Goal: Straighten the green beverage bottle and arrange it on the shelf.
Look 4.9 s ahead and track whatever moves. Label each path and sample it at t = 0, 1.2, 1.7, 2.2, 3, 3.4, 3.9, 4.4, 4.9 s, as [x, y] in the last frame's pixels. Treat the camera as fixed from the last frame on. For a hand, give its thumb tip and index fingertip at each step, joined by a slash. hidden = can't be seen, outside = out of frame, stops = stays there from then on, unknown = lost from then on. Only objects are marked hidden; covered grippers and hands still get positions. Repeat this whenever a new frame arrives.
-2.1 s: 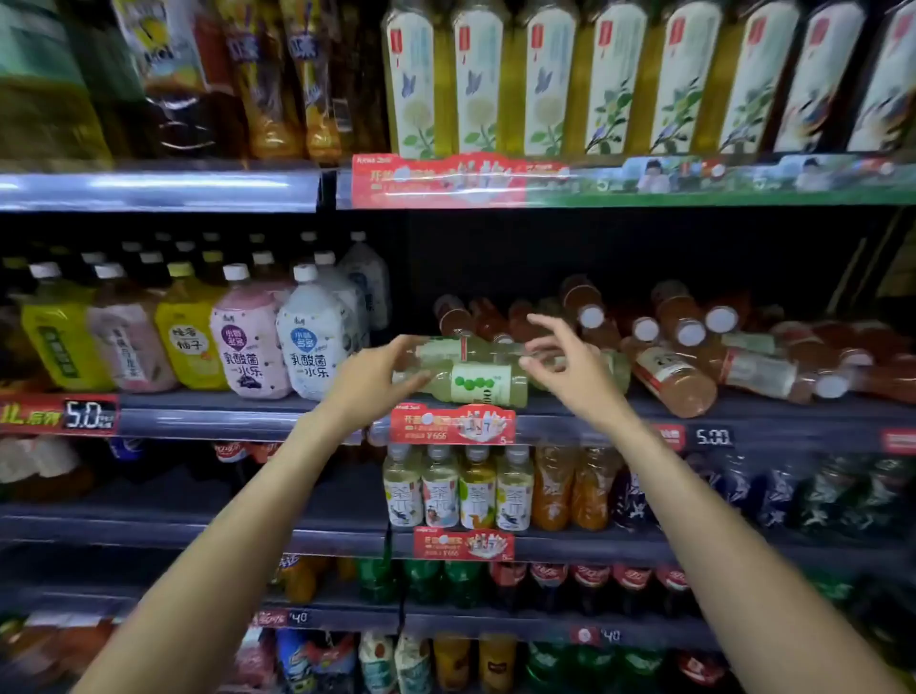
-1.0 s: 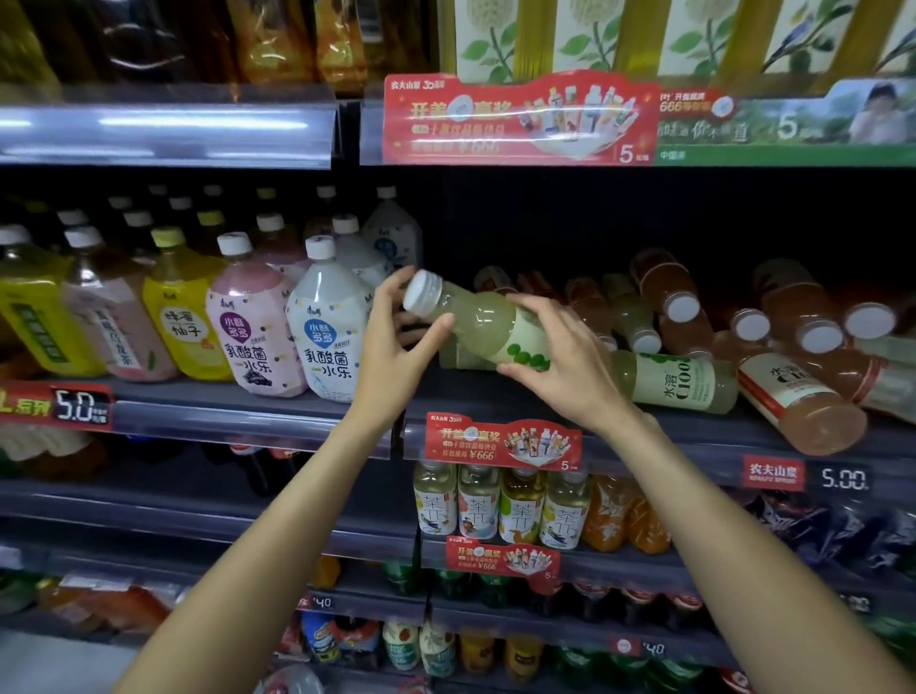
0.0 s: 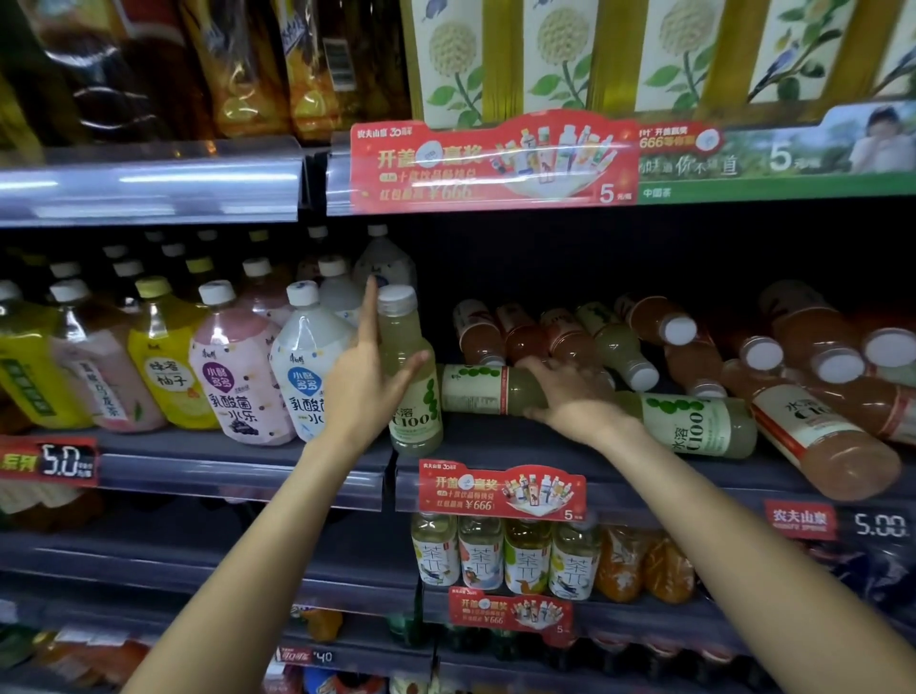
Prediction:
green C100 drink bottle: [501, 389] [551, 400] [574, 399] stops
pink drink bottle with white and red label: [479, 333] [479, 333] [479, 333] [446, 382] [438, 351] [429, 340] [416, 337] stops
red C100 drink bottle: [522, 335] [522, 335] [522, 335] [522, 335] hidden hidden [484, 347] [466, 348] [450, 364]
left hand: [424, 344]/[362, 276] [418, 385]/[375, 313] [415, 386]/[370, 311] [419, 390]/[375, 316] [417, 400]/[373, 323] [419, 399]/[374, 322] [422, 396]/[380, 319] stops
right hand: [521, 406]/[518, 362] [524, 413]/[496, 364] [457, 378]/[435, 352] [459, 383]/[440, 363] [449, 320]/[464, 289] [428, 299]/[441, 284] [508, 349]/[503, 318] [489, 400]/[488, 368] [489, 401]/[471, 367]

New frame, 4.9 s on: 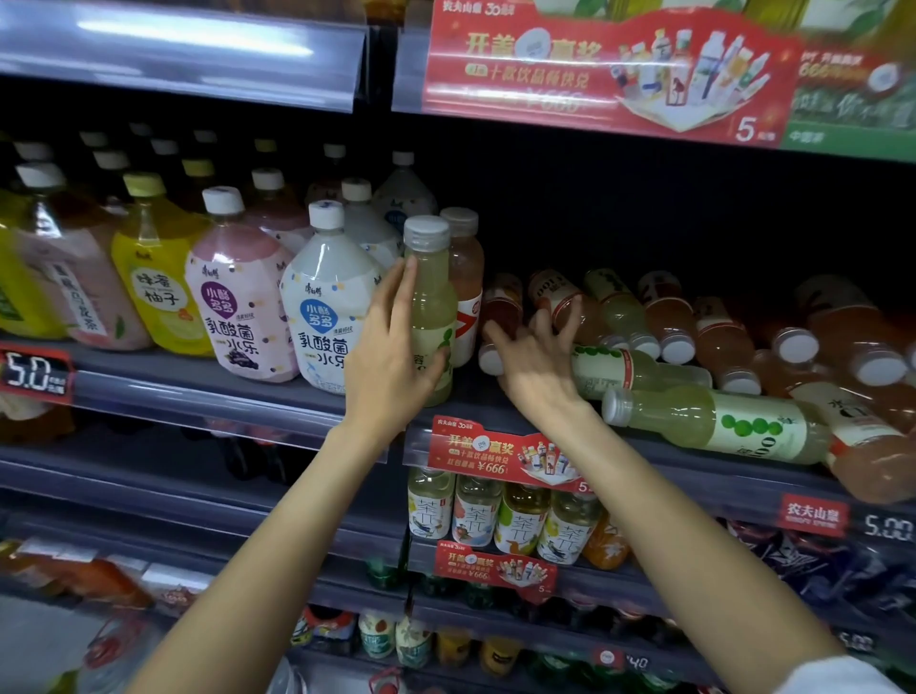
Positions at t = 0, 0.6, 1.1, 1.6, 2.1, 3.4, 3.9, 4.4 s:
green C100 drink bottle: [613, 373] [613, 373] [613, 373] [613, 373] [605, 373] [494, 310] [500, 301] [500, 301]
red C100 drink bottle: [499, 318] [516, 290] [517, 286] [524, 224] stops
left hand: [446, 348]/[412, 257] [447, 350]/[411, 261] [446, 350]/[413, 260] [442, 345]/[409, 259] [576, 397]/[596, 319] [445, 356]/[418, 305] [465, 351]/[410, 289] [532, 359]/[535, 314]
right hand: [510, 363]/[494, 325] [512, 239]/[532, 230] [502, 313]/[544, 253] [512, 336]/[531, 271] [611, 384]/[647, 370] [460, 336]/[510, 300] [598, 338]/[613, 320] [562, 362]/[568, 331]

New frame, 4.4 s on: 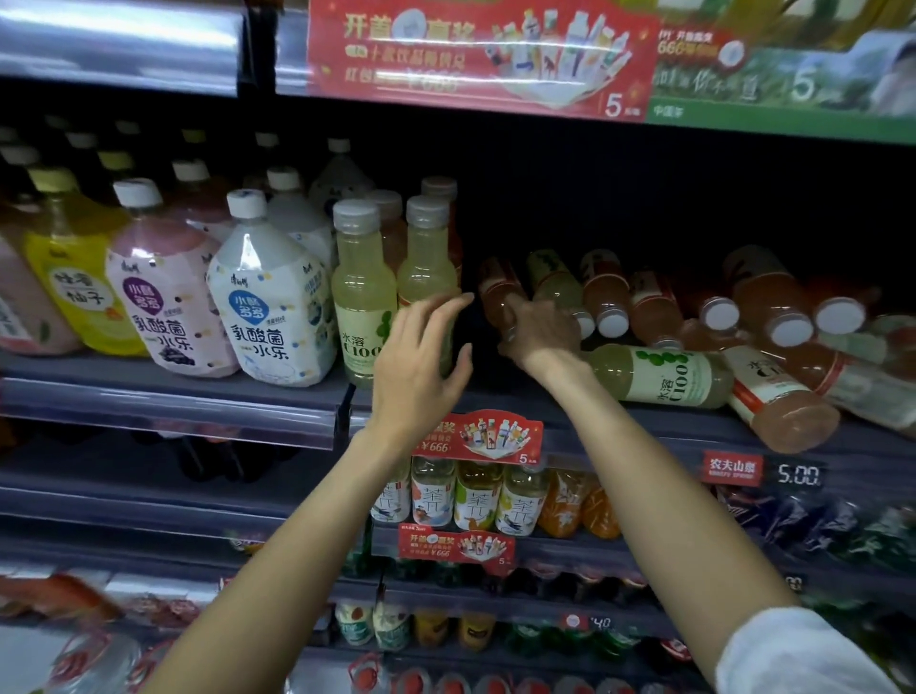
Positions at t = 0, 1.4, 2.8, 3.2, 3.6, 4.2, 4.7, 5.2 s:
green C100 drink bottle: [651, 376] [651, 376] [651, 376] [651, 376] [651, 376] [654, 372] [602, 326] [529, 302]
pink C100 drink bottle: [502, 293] [482, 268] [484, 231] stops
green C100 drink bottle: [558, 291] [558, 291] [561, 294] [566, 282] [506, 308] [469, 311] stops
left hand: [466, 339]/[463, 294] [490, 327]/[477, 291] [527, 308]/[541, 273] [556, 275]/[552, 225] [499, 348]/[481, 253] [470, 354]/[446, 285] [484, 364]/[447, 287] [486, 362]/[448, 290]
right hand: [505, 342]/[510, 311] [486, 301]/[502, 266] [570, 344]/[582, 299] [530, 312]/[556, 246] [476, 320]/[516, 254] [575, 373]/[574, 306] [582, 357]/[616, 284] [505, 326]/[549, 285]

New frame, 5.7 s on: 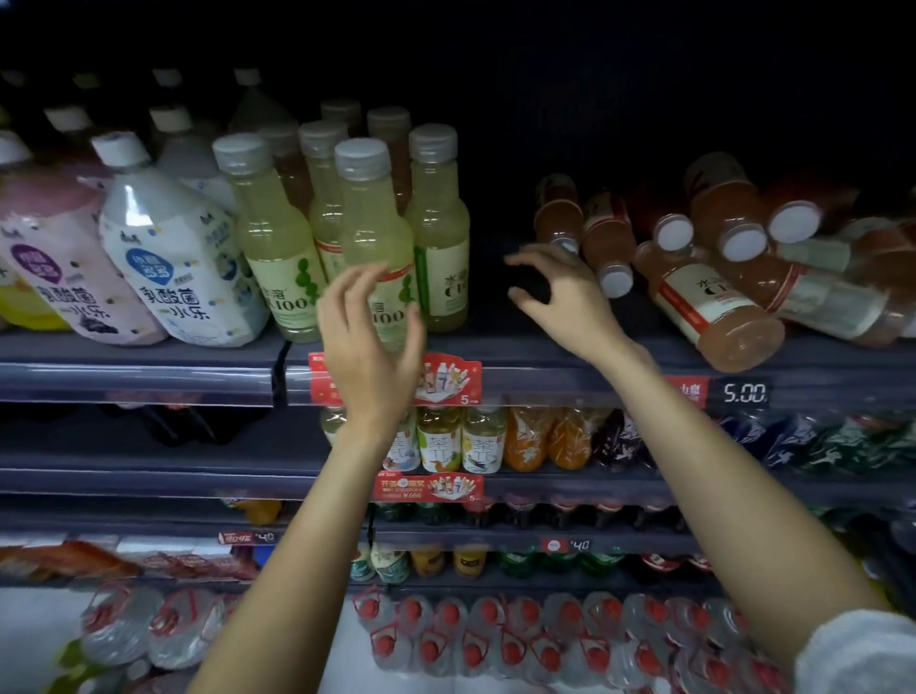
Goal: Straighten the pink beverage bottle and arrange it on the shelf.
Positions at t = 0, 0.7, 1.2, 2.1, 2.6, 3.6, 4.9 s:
pink drink bottle with white and red label: [558, 213] [569, 214] [574, 231] [483, 205] [485, 163] stops
pink C100 drink bottle: [608, 242] [608, 242] [608, 242] [608, 242] [531, 236] [570, 232] [487, 246]
pink C100 drink bottle: [713, 309] [713, 309] [713, 309] [713, 309] [713, 309] [713, 309] [700, 280]
left hand: [408, 297]/[379, 262] [547, 261]/[559, 232] [568, 212]/[542, 175] [434, 283]/[444, 212] [521, 287]/[533, 246] [598, 197]/[563, 165] [639, 281]/[616, 254]
right hand: [514, 288]/[510, 257] [612, 298]/[603, 263] [558, 292]/[583, 209] [465, 237]/[477, 197] [547, 292]/[547, 255] [594, 291]/[610, 218] [682, 308]/[708, 244]

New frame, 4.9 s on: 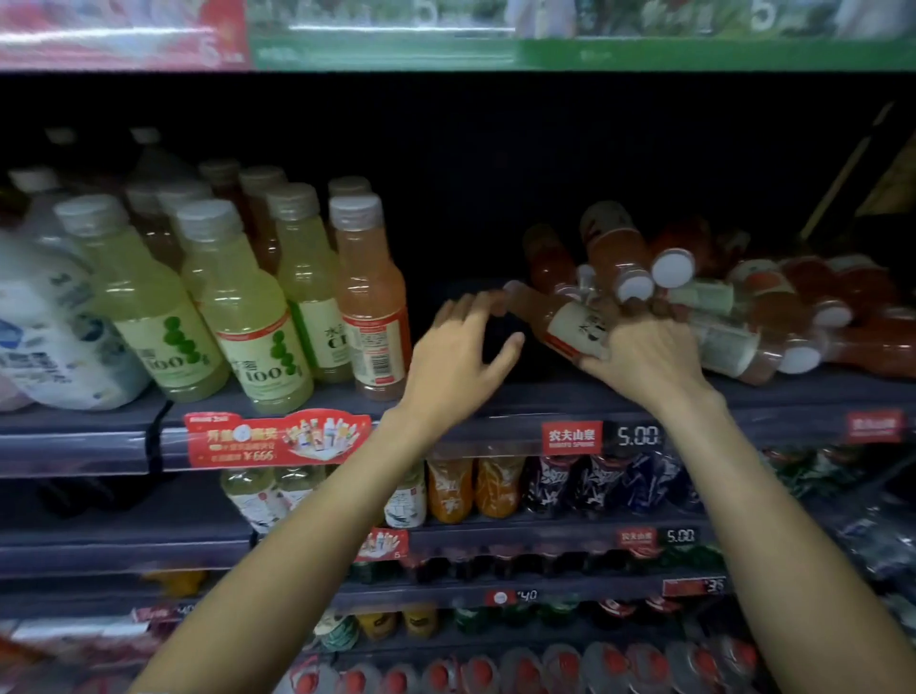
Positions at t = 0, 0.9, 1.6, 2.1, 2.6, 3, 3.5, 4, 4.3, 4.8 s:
pink C100 drink bottle: [580, 329] [495, 287] [425, 263] [416, 205] stops
pink drink bottle with white and red label: [617, 250] [617, 250] [617, 250] [619, 236] [621, 251] [617, 252] [582, 260] [484, 293] [479, 293] [485, 286]
red C100 drink bottle: [678, 252] [678, 252] [678, 252] [678, 252] [678, 252] [696, 246] stops
left hand: [517, 332]/[500, 304] [520, 316]/[471, 241] [406, 329]/[329, 274] [502, 328]/[482, 292] [630, 294]/[650, 256] [614, 288]/[623, 247] [590, 239]/[549, 202] [480, 286]/[447, 229] [466, 284]/[431, 259] [483, 316]/[464, 248]
right hand: [577, 354]/[598, 292] [493, 340]/[506, 278] [450, 314]/[452, 245] [612, 289]/[611, 278] [668, 293]/[665, 248] [666, 288]/[673, 248] [556, 322]/[591, 218] [454, 330]/[485, 261] [477, 328]/[479, 258] [551, 325]/[555, 285]

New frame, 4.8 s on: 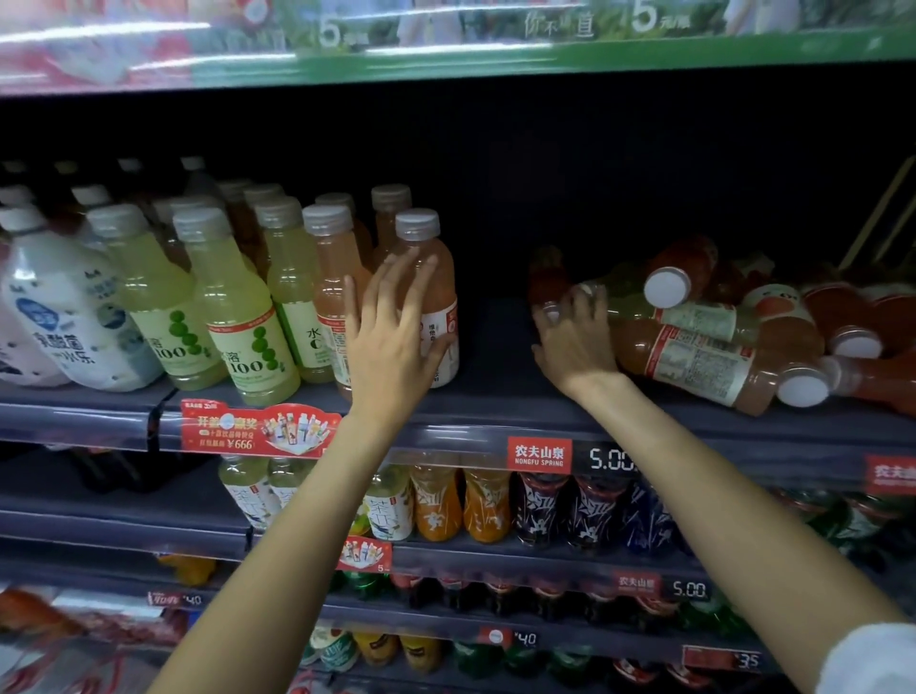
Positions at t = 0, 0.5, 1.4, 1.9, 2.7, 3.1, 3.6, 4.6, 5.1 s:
red C100 drink bottle: [548, 283] [525, 318] [485, 282] [464, 266] [494, 238] stops
red C100 drink bottle: [680, 270] [680, 270] [680, 270] [680, 270] [686, 273] [677, 267] [533, 278] [491, 284] [491, 284]
pink C100 drink bottle: [690, 361] [690, 361] [690, 361] [690, 361] [690, 361] [690, 361] [690, 361] [650, 343] [643, 301]
left hand: [447, 324]/[423, 256] [444, 334]/[435, 280] [442, 315]/[390, 247] [444, 305]/[391, 248] [687, 301]/[675, 259] [670, 299]/[678, 259] [501, 250]/[478, 196] [593, 350]/[579, 322] [603, 339]/[579, 288]
right hand: [532, 341]/[540, 302] [560, 351]/[504, 322] [478, 301]/[519, 251] [472, 307]/[491, 266] [704, 307]/[706, 248] [704, 278]/[716, 216] [519, 337]/[548, 274] [627, 375]/[650, 315] [604, 321]/[647, 266]

